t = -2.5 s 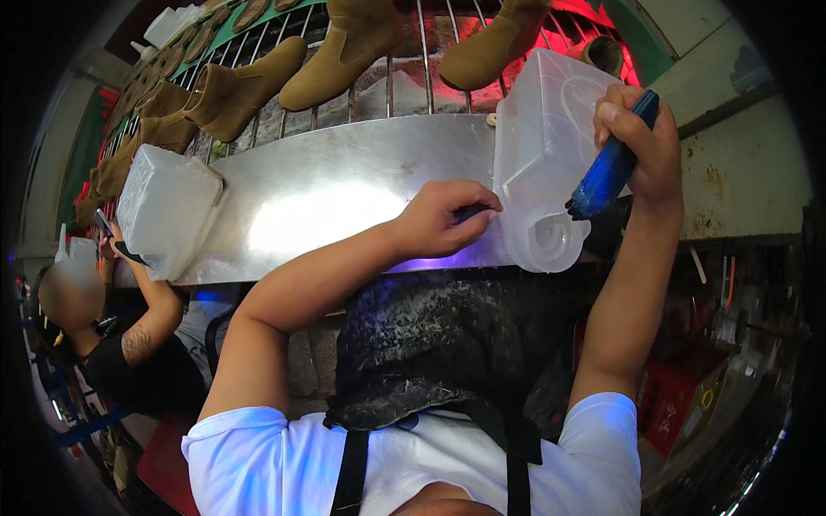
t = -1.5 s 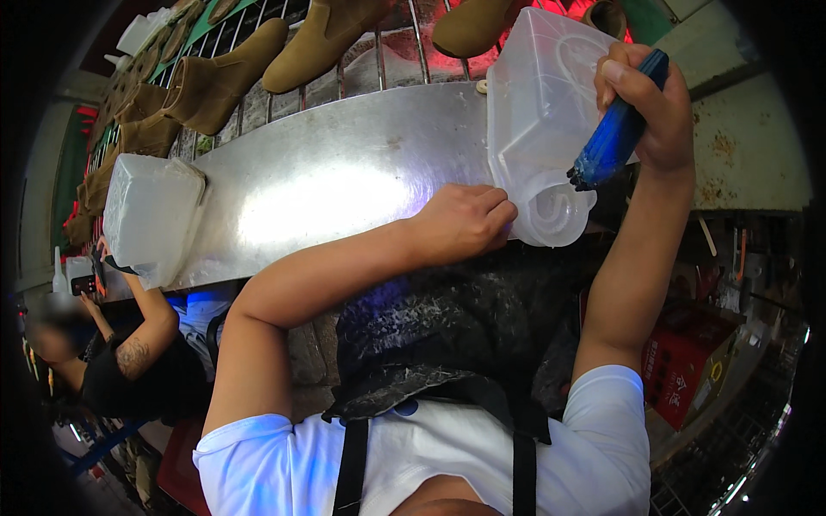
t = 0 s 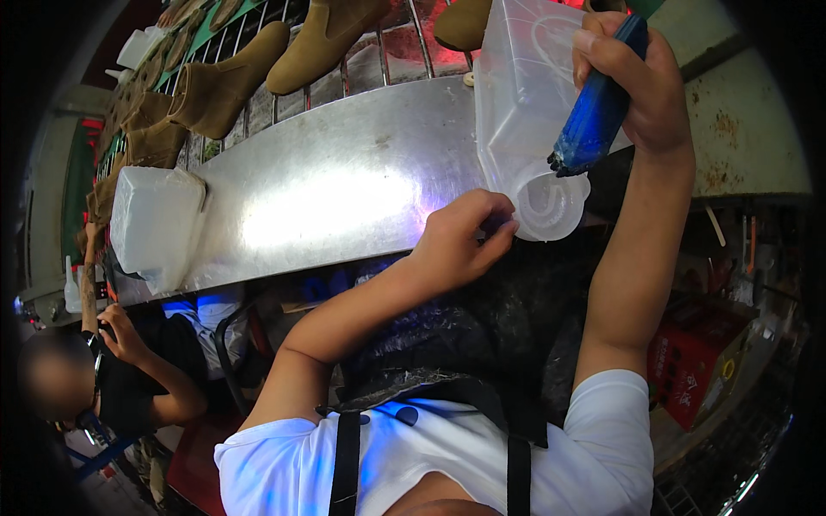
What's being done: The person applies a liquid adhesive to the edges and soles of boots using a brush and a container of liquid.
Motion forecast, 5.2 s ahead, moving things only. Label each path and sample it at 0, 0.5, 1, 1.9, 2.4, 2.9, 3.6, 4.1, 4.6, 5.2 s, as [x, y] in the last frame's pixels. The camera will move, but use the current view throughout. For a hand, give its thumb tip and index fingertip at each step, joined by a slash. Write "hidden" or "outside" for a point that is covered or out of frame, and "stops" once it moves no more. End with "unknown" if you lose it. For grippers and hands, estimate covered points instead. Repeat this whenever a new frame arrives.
left hand: [511, 223]/[508, 210] [505, 215]/[519, 201] [479, 202]/[487, 187] [491, 222]/[518, 202] [493, 199]/[511, 186] [416, 184]/[428, 169] [508, 245]/[517, 236] [509, 248]/[516, 234] [507, 273]/[514, 258] [496, 196]/[502, 179]
right hand: [584, 39]/[595, 69] [581, 37]/[594, 65] [588, 38]/[596, 66] [579, 38]/[595, 56] [580, 36]/[593, 54] [584, 32]/[592, 59] [573, 30]/[582, 56] stops

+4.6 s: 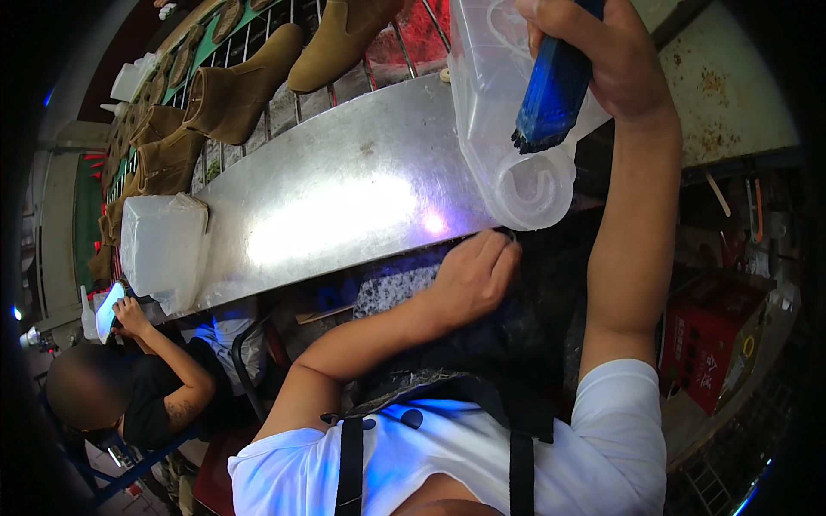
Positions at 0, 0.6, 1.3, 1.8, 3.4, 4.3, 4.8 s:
blue-green adhesive brush: [558, 75] [554, 71] [562, 73] [564, 76] [574, 77] stops
left hand: [508, 268]/[512, 252] [484, 191]/[488, 173] [458, 206]/[460, 205] [409, 200]/[422, 172] [367, 100]/[375, 99] [376, 112]/[384, 114] [371, 107]/[382, 100]
right hand: [530, 6]/[546, 34] [527, 2]/[546, 32] [537, 1]/[553, 29] [538, 1]/[558, 32] [548, 9]/[574, 46] stops

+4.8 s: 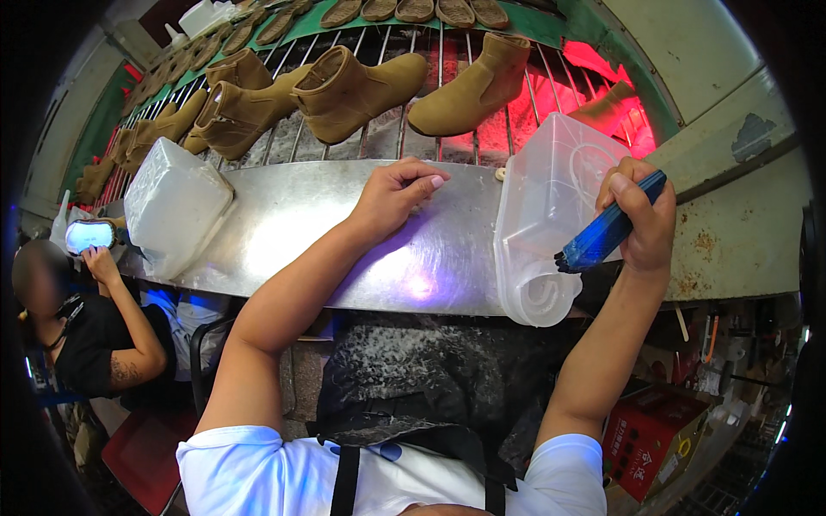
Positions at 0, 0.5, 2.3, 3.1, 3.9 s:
left hand: [437, 177]/[444, 175] [435, 180]/[432, 186] [426, 166]/[420, 173] [421, 170]/[416, 173] [432, 175]/[425, 168]

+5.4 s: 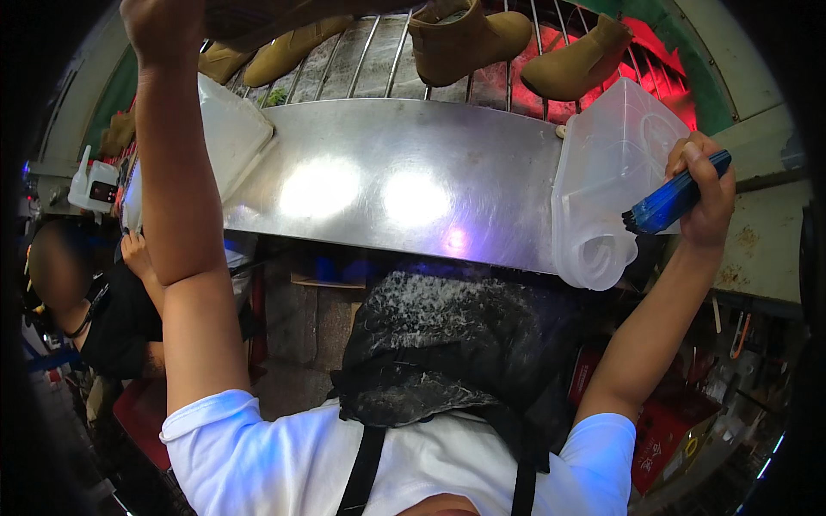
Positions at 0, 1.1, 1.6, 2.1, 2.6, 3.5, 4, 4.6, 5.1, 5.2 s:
blue-green adhesive brush: [675, 195] [629, 275] [615, 271] [615, 272] [625, 279] [484, 317] [489, 290] [527, 222] [505, 264] [500, 271]
tan suede ankle boot: [265, 18] [436, 151] [532, 126] [419, 122] [425, 220] [401, 240] [395, 236] stops
right hand: [689, 153]/[685, 171] [638, 266]/[637, 259] [617, 271]/[620, 264] [616, 274]/[617, 261] [643, 281]/[632, 276] [491, 324]/[488, 290] [482, 302]/[490, 274] [518, 230]/[523, 213] [498, 274]/[504, 251] [494, 282]/[501, 257]

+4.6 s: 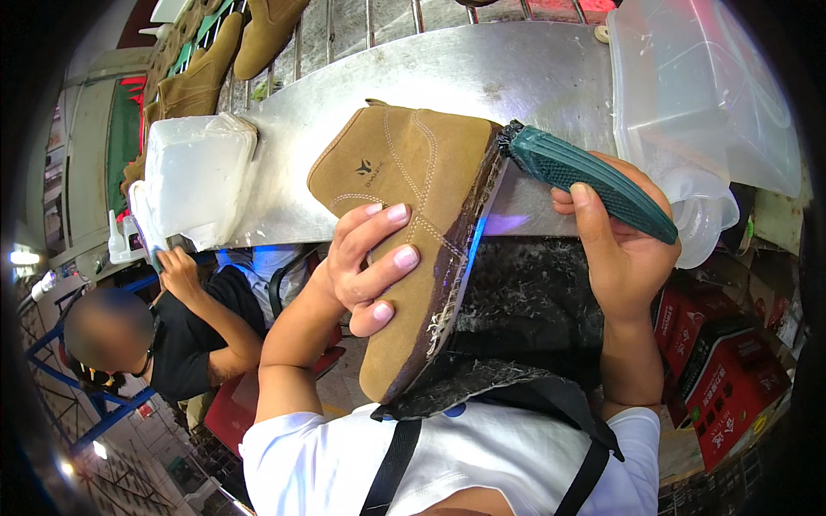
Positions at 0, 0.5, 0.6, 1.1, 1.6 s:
blue-green adhesive brush: [587, 181] [561, 254] [555, 265] [554, 302] [561, 352]
tan suede ankle boot: [413, 222] [415, 221] [414, 221] [419, 224] [424, 252]
left hand: [411, 298]/[395, 305] [402, 304]/[394, 308] [405, 303]/[395, 307] [412, 298]/[409, 307] [422, 283]/[425, 280]
right hand: [576, 195]/[579, 166] [551, 269]/[558, 234] [546, 281]/[553, 245] [543, 317]/[556, 280] [552, 369]/[560, 343]

